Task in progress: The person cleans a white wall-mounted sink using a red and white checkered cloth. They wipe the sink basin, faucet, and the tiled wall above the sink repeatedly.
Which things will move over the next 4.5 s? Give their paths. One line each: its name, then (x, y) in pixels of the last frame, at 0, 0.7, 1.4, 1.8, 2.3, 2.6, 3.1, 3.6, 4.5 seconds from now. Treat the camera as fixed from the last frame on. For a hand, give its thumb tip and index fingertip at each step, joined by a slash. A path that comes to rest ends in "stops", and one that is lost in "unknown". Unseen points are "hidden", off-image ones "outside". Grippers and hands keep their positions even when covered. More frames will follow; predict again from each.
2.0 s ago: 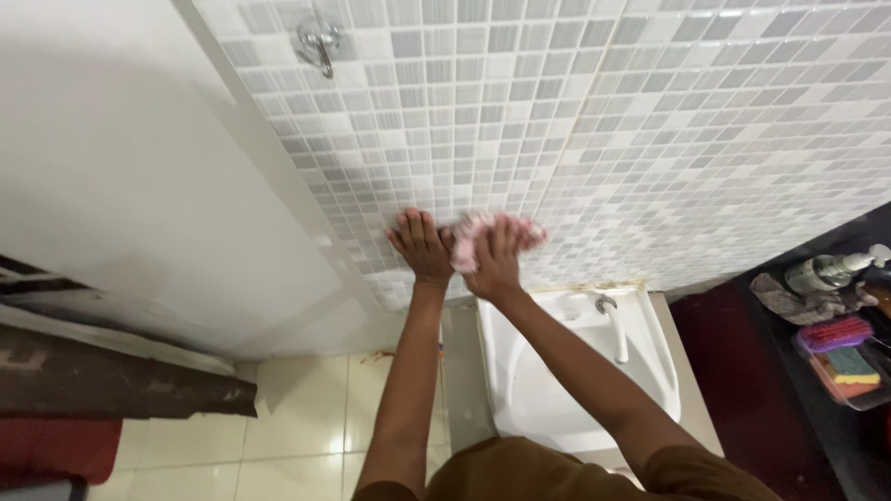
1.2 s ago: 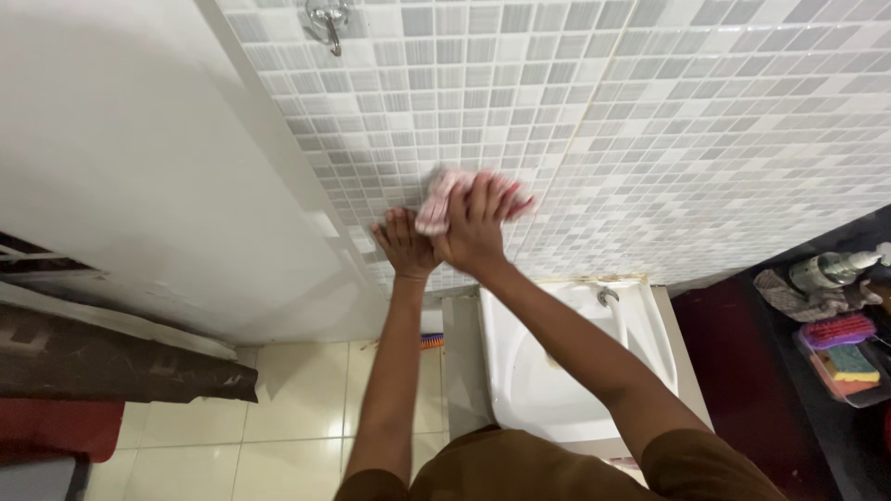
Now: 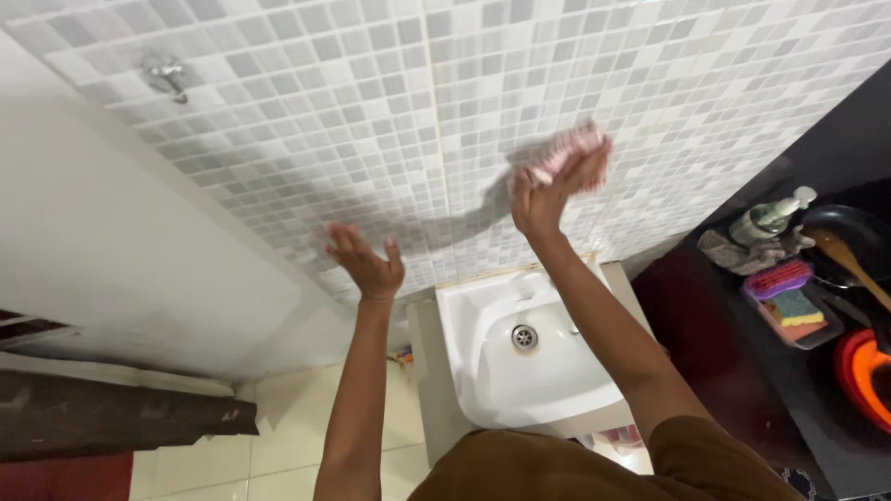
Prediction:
red and white checkered cloth: (568, 157) (632, 147) (632, 203) (687, 87) (650, 171) (649, 94) (595, 203) (602, 132) (564, 140)
left hand: (388, 238)/(349, 227) (485, 189)/(460, 168) (483, 180)/(455, 159) (481, 173)/(453, 151) (481, 178)/(453, 155) (483, 182)/(455, 161) stops
right hand: (525, 169)/(586, 148) (588, 161)/(658, 132) (606, 197)/(662, 196) (634, 100)/(730, 78) (621, 167)/(679, 165) (592, 108)/(678, 79) (562, 205)/(612, 195) (548, 146)/(618, 112) (511, 159)/(564, 125)

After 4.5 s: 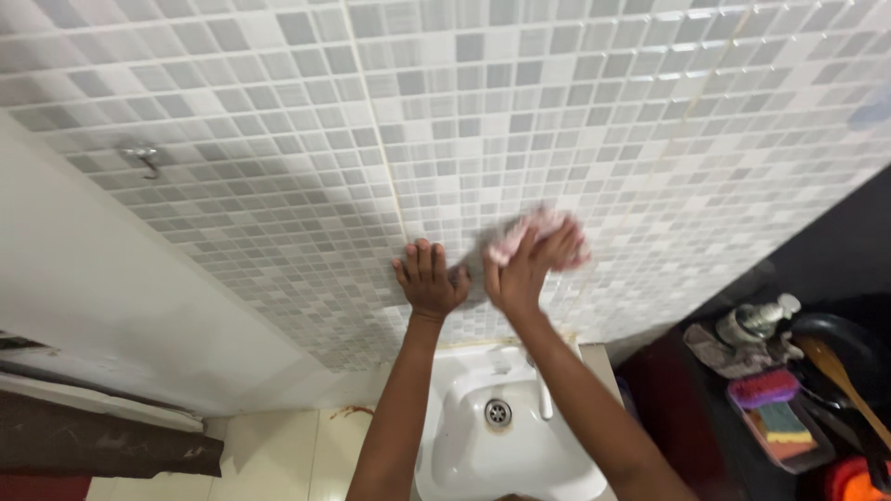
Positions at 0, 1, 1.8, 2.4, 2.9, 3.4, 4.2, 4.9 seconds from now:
red and white checkered cloth: (537, 238) (487, 293) (434, 294) (440, 385) (433, 463) (571, 493) (590, 493) outside
left hand: (461, 265)/(437, 243) (397, 280)/(371, 260) (389, 302)/(374, 281) (439, 468)/(428, 441) outside/(426, 471) outside/(445, 491) outside/(446, 486) outside
right hand: (487, 248)/(536, 225) (454, 310)/(481, 279) (419, 307)/(409, 284) (415, 397)/(424, 368) (422, 493)/(426, 454) outside/(551, 489) outside/(575, 483) outside

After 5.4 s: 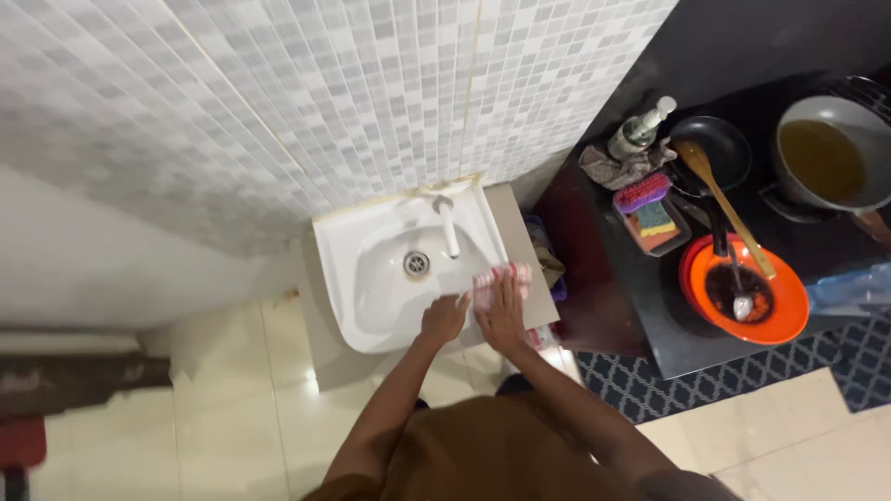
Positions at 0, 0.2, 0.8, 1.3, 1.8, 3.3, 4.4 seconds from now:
red and white checkered cloth: (503, 284) (504, 259) (556, 197) (520, 184) (533, 228) (323, 353) (290, 250)
left hand: (469, 298)/(457, 295) (481, 289)/(465, 287) (499, 273)/(479, 276) (497, 272)/(480, 276) (501, 276)/(479, 279) (350, 373)/(327, 347) (294, 256)/(297, 246)
right hand: (478, 306)/(500, 273) (496, 266)/(512, 246) (551, 207)/(554, 196) (505, 210)/(502, 183) (518, 254)/(518, 226) (330, 343)/(330, 323) (374, 330)/(391, 308)

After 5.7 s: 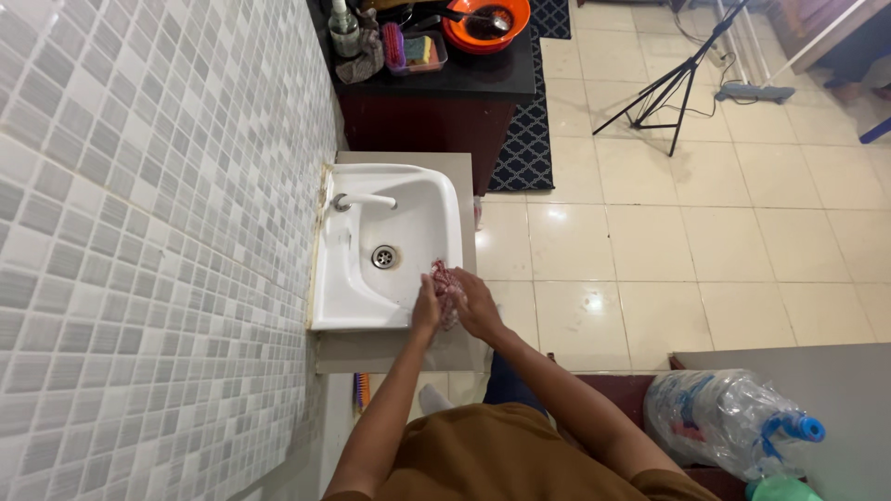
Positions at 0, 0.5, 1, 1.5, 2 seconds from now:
red and white checkered cloth: (445, 291) (460, 278) (456, 280) (460, 229) (445, 258)
left hand: (435, 274)/(445, 272) (397, 295)/(375, 283) (401, 299)/(374, 284) (402, 299)/(377, 285) (389, 264)/(367, 243)
right hand: (451, 289)/(452, 271) (439, 325)/(441, 292) (426, 327)/(431, 298) (435, 270)/(442, 248) (429, 294)/(426, 265)

